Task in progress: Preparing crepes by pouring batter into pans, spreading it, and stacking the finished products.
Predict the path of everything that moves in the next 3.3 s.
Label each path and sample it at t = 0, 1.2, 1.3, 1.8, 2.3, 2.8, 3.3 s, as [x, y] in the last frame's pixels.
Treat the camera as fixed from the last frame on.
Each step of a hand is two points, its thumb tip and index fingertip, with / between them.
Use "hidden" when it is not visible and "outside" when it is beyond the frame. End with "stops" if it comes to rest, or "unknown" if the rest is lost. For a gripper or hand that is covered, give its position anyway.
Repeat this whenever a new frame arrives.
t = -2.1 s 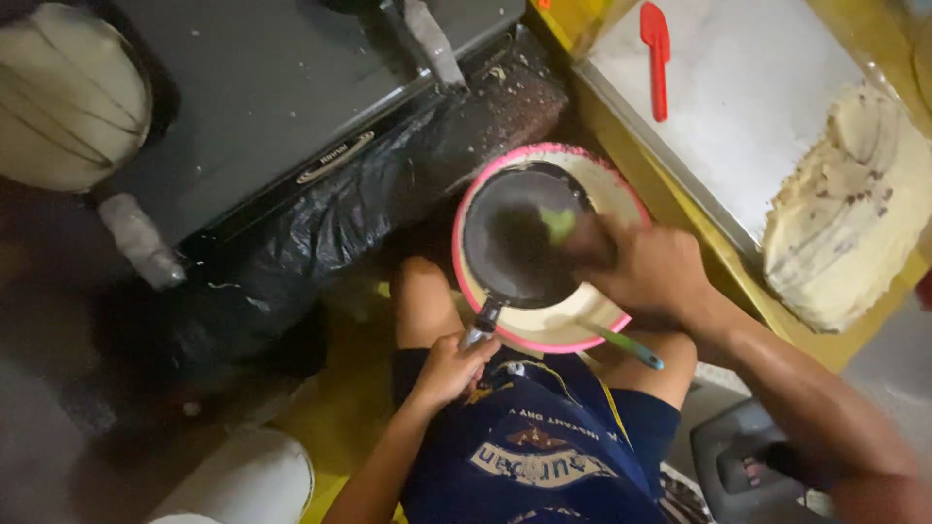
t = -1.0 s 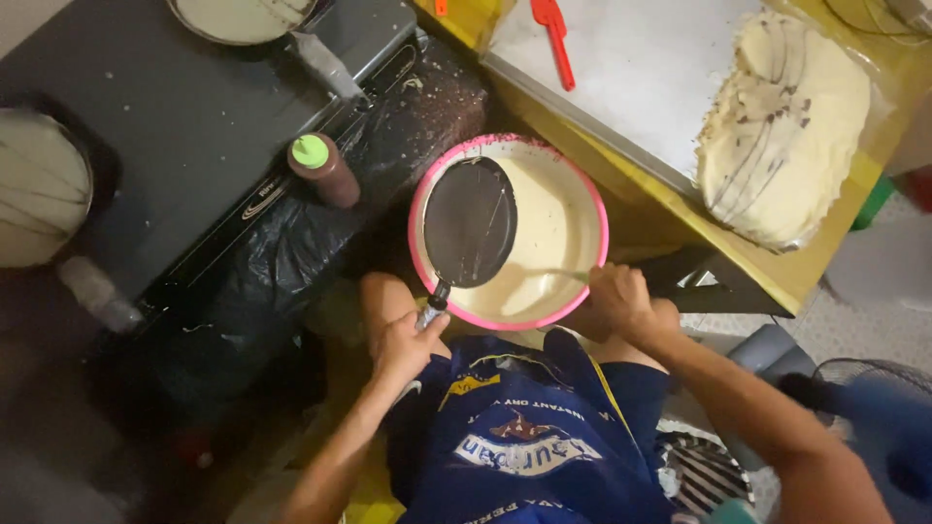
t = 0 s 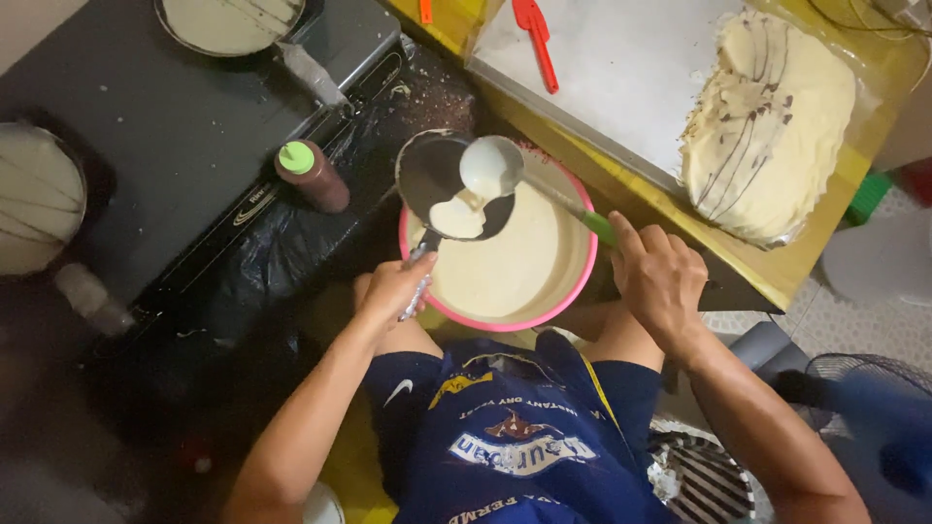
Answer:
small black frying pan with taped handle: [451, 186] [526, 236] [531, 229] [564, 222] [482, 223] [485, 224] [502, 221]
ladle with green handle: [556, 199] [575, 224] [586, 217] [602, 199] [597, 255] [561, 301] hidden
left hand: [436, 256]/[430, 282] [494, 290]/[473, 310] [494, 301]/[472, 317] [519, 326]/[509, 343] [442, 310]/[415, 313] [411, 300]/[406, 306] [488, 317]/[484, 317]
right hand: [624, 246]/[614, 217] [633, 282]/[635, 252] [640, 279]/[644, 248] [670, 270]/[666, 233] [641, 295]/[649, 278] [587, 326]/[584, 319] [416, 289]/[410, 283]

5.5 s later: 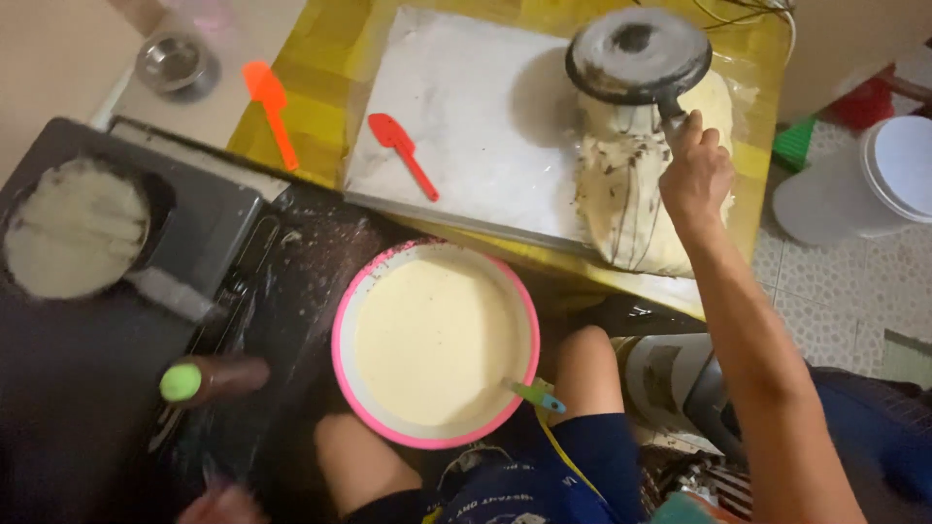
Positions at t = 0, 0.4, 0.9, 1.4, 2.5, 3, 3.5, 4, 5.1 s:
small black frying pan with taped handle: [638, 55] [266, 268] [179, 523] [438, 372] outside [364, 376] [406, 338] [398, 330] [448, 335]
chocolate squeeze bottle with green cap: [214, 380] [217, 375] [220, 369] [463, 411] [214, 396] stops
ladle with green handle: [527, 392] [527, 392] [527, 392] [527, 392] [527, 392] [522, 382] [531, 357] [438, 410] [469, 364]
left hand: [289, 516]/[283, 492] [428, 420]/[407, 384] outside [433, 495]/[431, 518] outside [386, 520]/outside [375, 459]/[353, 471] [379, 428]/[379, 455] [421, 418]/[424, 449]
right hand: [685, 166]/[700, 115] [418, 367]/[393, 403] [211, 399]/[229, 336] [480, 445]/[466, 381] [218, 434]/[216, 368] [563, 379]/[570, 365] [605, 343]/[609, 347] [544, 388]/[528, 363] [563, 385]/[552, 349]

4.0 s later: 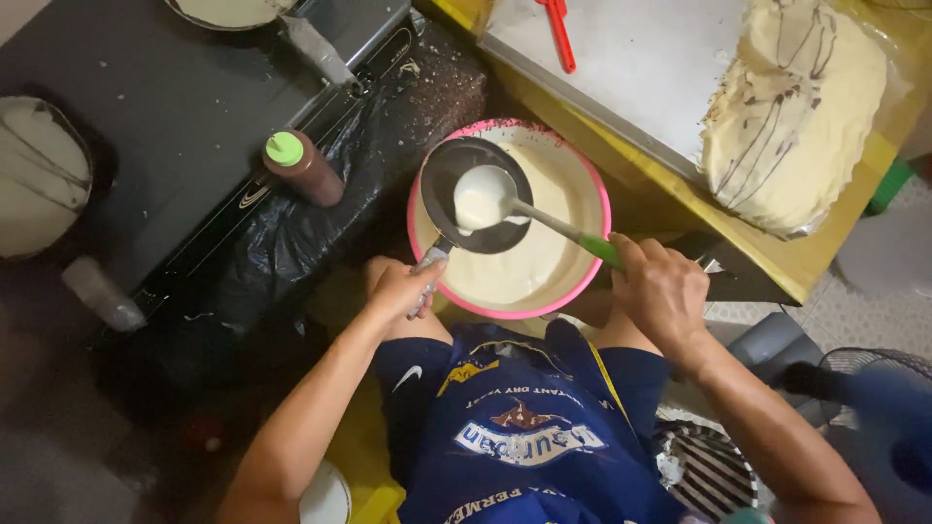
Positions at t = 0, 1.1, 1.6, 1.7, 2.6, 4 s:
small black frying pan with taped handle: [475, 195] [529, 209] [553, 206] [556, 209] [561, 225] [474, 205]
ladle with green handle: [553, 224] [585, 203] [636, 197] [622, 199] [599, 219] [590, 293]
left hand: [444, 264]/[432, 291] [492, 263]/[481, 295] [499, 299]/[483, 317] [506, 302]/[490, 322] [501, 303]/[488, 315] [467, 287]/[476, 279]
right hand: [621, 271]/[617, 241] [643, 272]/[644, 238] [679, 279]/[685, 246] [674, 282]/[680, 247] [636, 282]/[643, 260] [362, 41]/[366, 54]

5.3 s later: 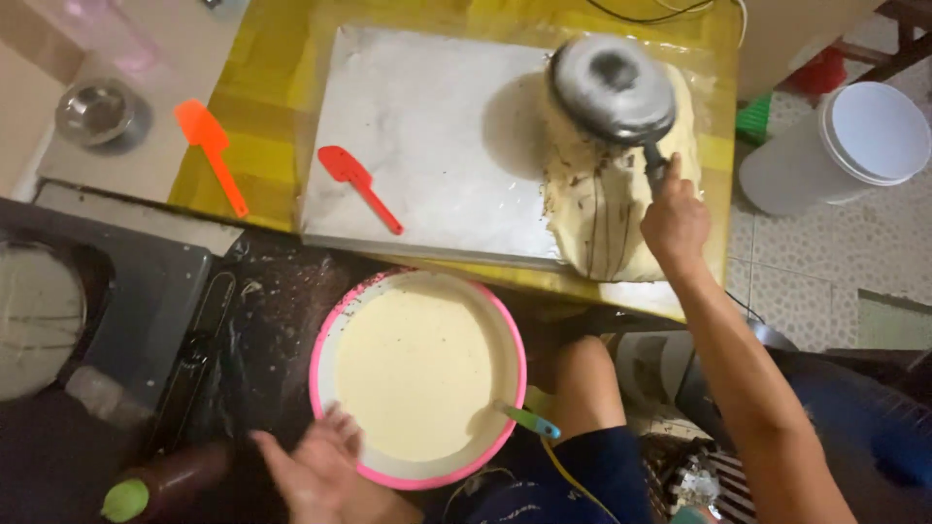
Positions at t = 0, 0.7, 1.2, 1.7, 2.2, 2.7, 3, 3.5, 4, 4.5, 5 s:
small black frying pan with taped handle: [612, 90] [583, 56] [116, 442] outside [431, 403] [426, 400] [283, 438] outside [343, 396] [411, 388] [381, 415]
chocolate squeeze bottle with green cap: [165, 483] [165, 483] [180, 465] [194, 447] [462, 401] [498, 452] [370, 384] [266, 420] [182, 449] stops
ladle with green handle: [521, 416] [521, 416] [521, 416] [521, 416] [521, 416] [521, 416] [521, 416] [521, 416] [521, 416] [521, 416] [495, 373]
left hand: [252, 439]/[337, 408] [422, 436]/[422, 456] [348, 510]/[339, 513] outside [452, 518]/outside [448, 517]/outside outside outside outside outside outside
right hand: [659, 207]/[680, 154] [649, 158]/[654, 110] [332, 459]/[326, 496] [192, 484]/[204, 416] [488, 422]/[473, 369] [507, 453]/[516, 407] [360, 406]/[369, 337] [213, 471]/[191, 408] [433, 295]/[439, 292] [624, 426]/[642, 397] [542, 375]/[536, 370]

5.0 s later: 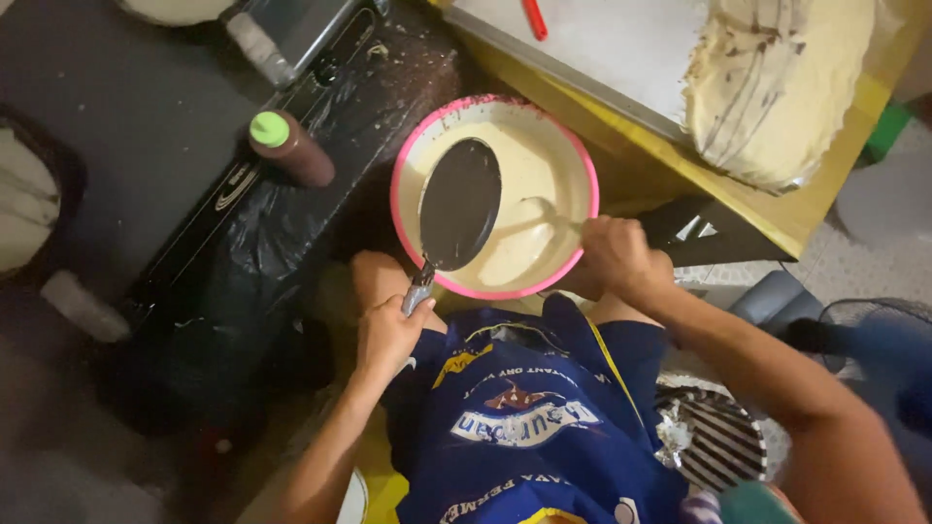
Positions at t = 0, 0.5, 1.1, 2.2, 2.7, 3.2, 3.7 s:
small black frying pan with taped handle: [460, 204] [468, 191] [440, 165] [538, 189] [485, 169] [480, 195] [470, 188]
ladle with green handle: [565, 221] [578, 220] [547, 165] [597, 181] [581, 241] [557, 264] hidden
left hand: [431, 301]/[408, 316] [436, 266]/[426, 283] [420, 252]/[425, 280] [492, 278]/[481, 298] [419, 255]/[399, 263] [404, 272]/[407, 281] [411, 273]/[418, 279]
right hand: [603, 245]/[599, 239] [643, 257]/[649, 230] [611, 226]/[614, 187] [647, 246]/[654, 218] [613, 273]/[631, 261] [589, 287]/[579, 275] [497, 256]/[517, 239]

